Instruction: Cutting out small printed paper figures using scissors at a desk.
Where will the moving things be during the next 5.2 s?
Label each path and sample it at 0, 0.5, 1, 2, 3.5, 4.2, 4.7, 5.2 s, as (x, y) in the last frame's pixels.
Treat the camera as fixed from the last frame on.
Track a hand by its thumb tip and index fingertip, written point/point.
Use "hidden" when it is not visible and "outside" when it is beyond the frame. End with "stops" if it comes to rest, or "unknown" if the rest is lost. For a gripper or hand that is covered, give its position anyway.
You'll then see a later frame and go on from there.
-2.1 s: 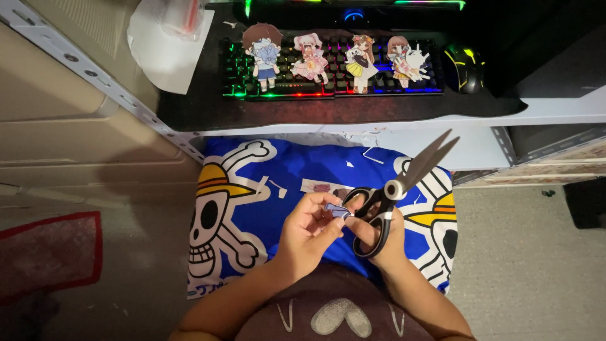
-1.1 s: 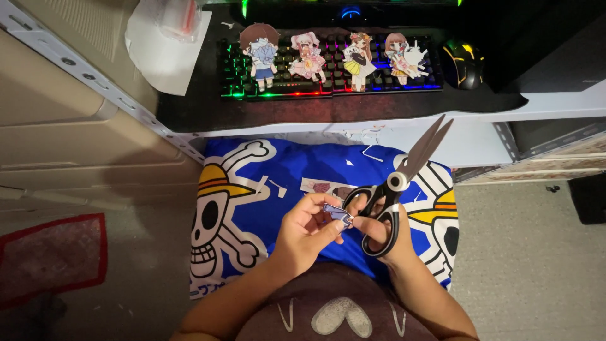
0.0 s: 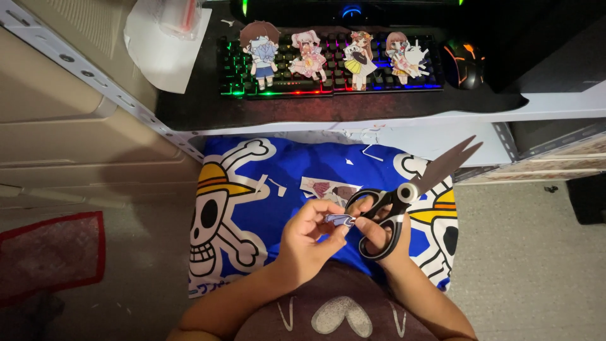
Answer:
black-handled scissors: (406, 193) (401, 193) (399, 188) (402, 196) (447, 174) (422, 164) (447, 155) (441, 159)
small blue paper jacket cutout: (339, 220) (338, 218) (338, 216) (335, 187) (356, 48) stops
paper sheet of printed doll clothes: (330, 189) (330, 189) (330, 189) (330, 189) (355, 167) (350, 151) (345, 152) (348, 156)
left hand: (346, 231)/(341, 213) (348, 228)/(344, 212) (349, 226)/(345, 209) (329, 190)/(322, 195) (326, 169)/(327, 160) (311, 157)/(319, 148) (311, 157)/(318, 140) (325, 164)/(318, 126)
right hand: (357, 220)/(362, 210) (355, 221)/(359, 211) (349, 215)/(359, 204) (367, 213)/(375, 210) (426, 190)/(411, 180) (401, 195)/(389, 182) (397, 170)/(405, 163) (387, 173)/(402, 173)

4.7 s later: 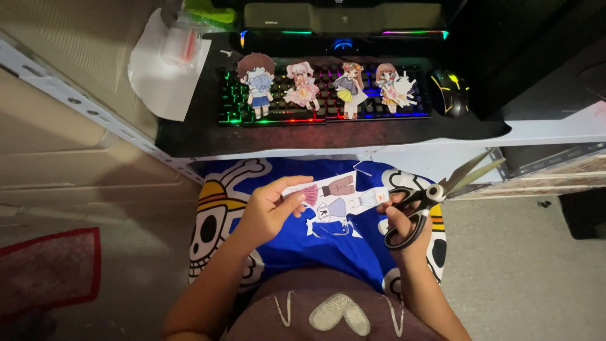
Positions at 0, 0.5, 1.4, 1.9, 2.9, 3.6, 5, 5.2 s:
black-handled scissors: (434, 193) (428, 197) (349, 226) (343, 217) (345, 220) (345, 229) (350, 237) (350, 238)
paper sheet of printed doll clothes: (335, 195) (338, 200) (310, 156) (324, 172) (313, 171) (304, 170) (324, 179) (322, 178)
left hand: (303, 196)/(310, 179) (317, 205)/(310, 167) (300, 177)/(292, 162) (321, 199)/(308, 177) (315, 203)/(304, 178) (298, 205)/(305, 174) (317, 213)/(330, 188) (313, 214)/(329, 192)
right hand: (387, 206)/(395, 199) (378, 209)/(391, 209) (348, 264)/(335, 245) (348, 257)/(330, 238) (348, 256)/(336, 246) (353, 263)/(348, 256) (366, 270)/(362, 264) (364, 269)/(364, 264)

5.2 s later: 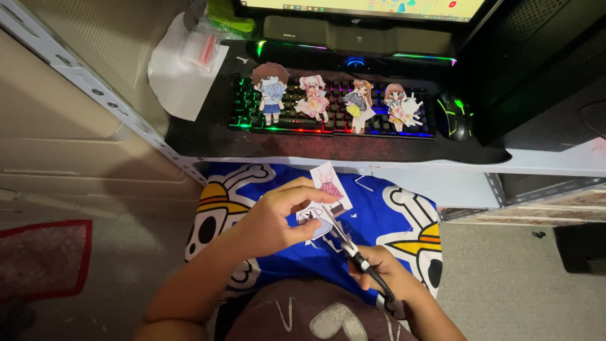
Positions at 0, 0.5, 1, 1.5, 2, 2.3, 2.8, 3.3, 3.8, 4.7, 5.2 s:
black-handled scissors: (350, 249) (351, 248) (357, 254) (379, 256) (362, 249) (358, 241) (354, 238) (343, 239) (339, 236) stops
paper sheet of printed doll clothes: (329, 188) (337, 195) (345, 211) (354, 218) (337, 229) (337, 229) hidden hidden hidden hidden hidden
lavender paper dress cutout: hidden hidden hidden hidden (313, 238) (308, 236) (326, 214) stops
left hand: (318, 221)/(334, 201) (316, 229)/(339, 210) (322, 239)/(347, 227) (339, 243)/(359, 224) (313, 241)/(334, 221) (308, 239)/(318, 223) (323, 219)/(325, 200) (324, 223)/(319, 206) (324, 224)/(308, 212) stops
right hand: (364, 280)/(362, 276) (359, 283)/(361, 277) (363, 286)/(374, 282) (388, 283)/(406, 287) (372, 275)/(395, 272) (363, 268)/(381, 268) (360, 281)/(331, 259) (354, 282)/(326, 259) (350, 280)/(321, 254) (350, 275)/(326, 260) (351, 276)/(321, 254)

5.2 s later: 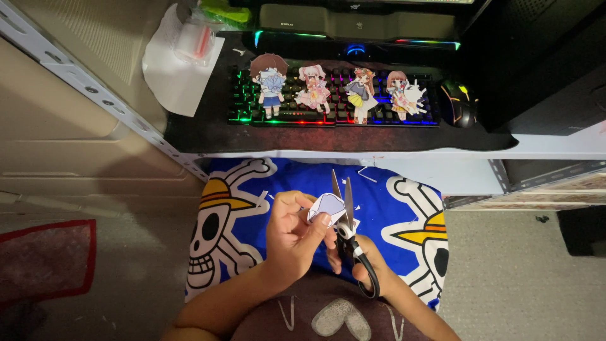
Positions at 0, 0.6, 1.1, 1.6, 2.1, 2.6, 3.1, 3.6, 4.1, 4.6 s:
left hand: (325, 219)/(310, 208) (327, 218)/(314, 208) (322, 215)/(312, 204) (318, 213)/(312, 199) (324, 219)/(318, 204) (324, 219)/(318, 205) stops
right hand: (359, 271)/(327, 250) (358, 270)/(329, 251) (360, 273)/(339, 263) (361, 275)/(345, 267) (361, 276)/(328, 251) (360, 278)/(332, 257) (359, 275)/(337, 259) (359, 274)/(338, 263) (363, 276)/(335, 260) (361, 273)/(340, 264)

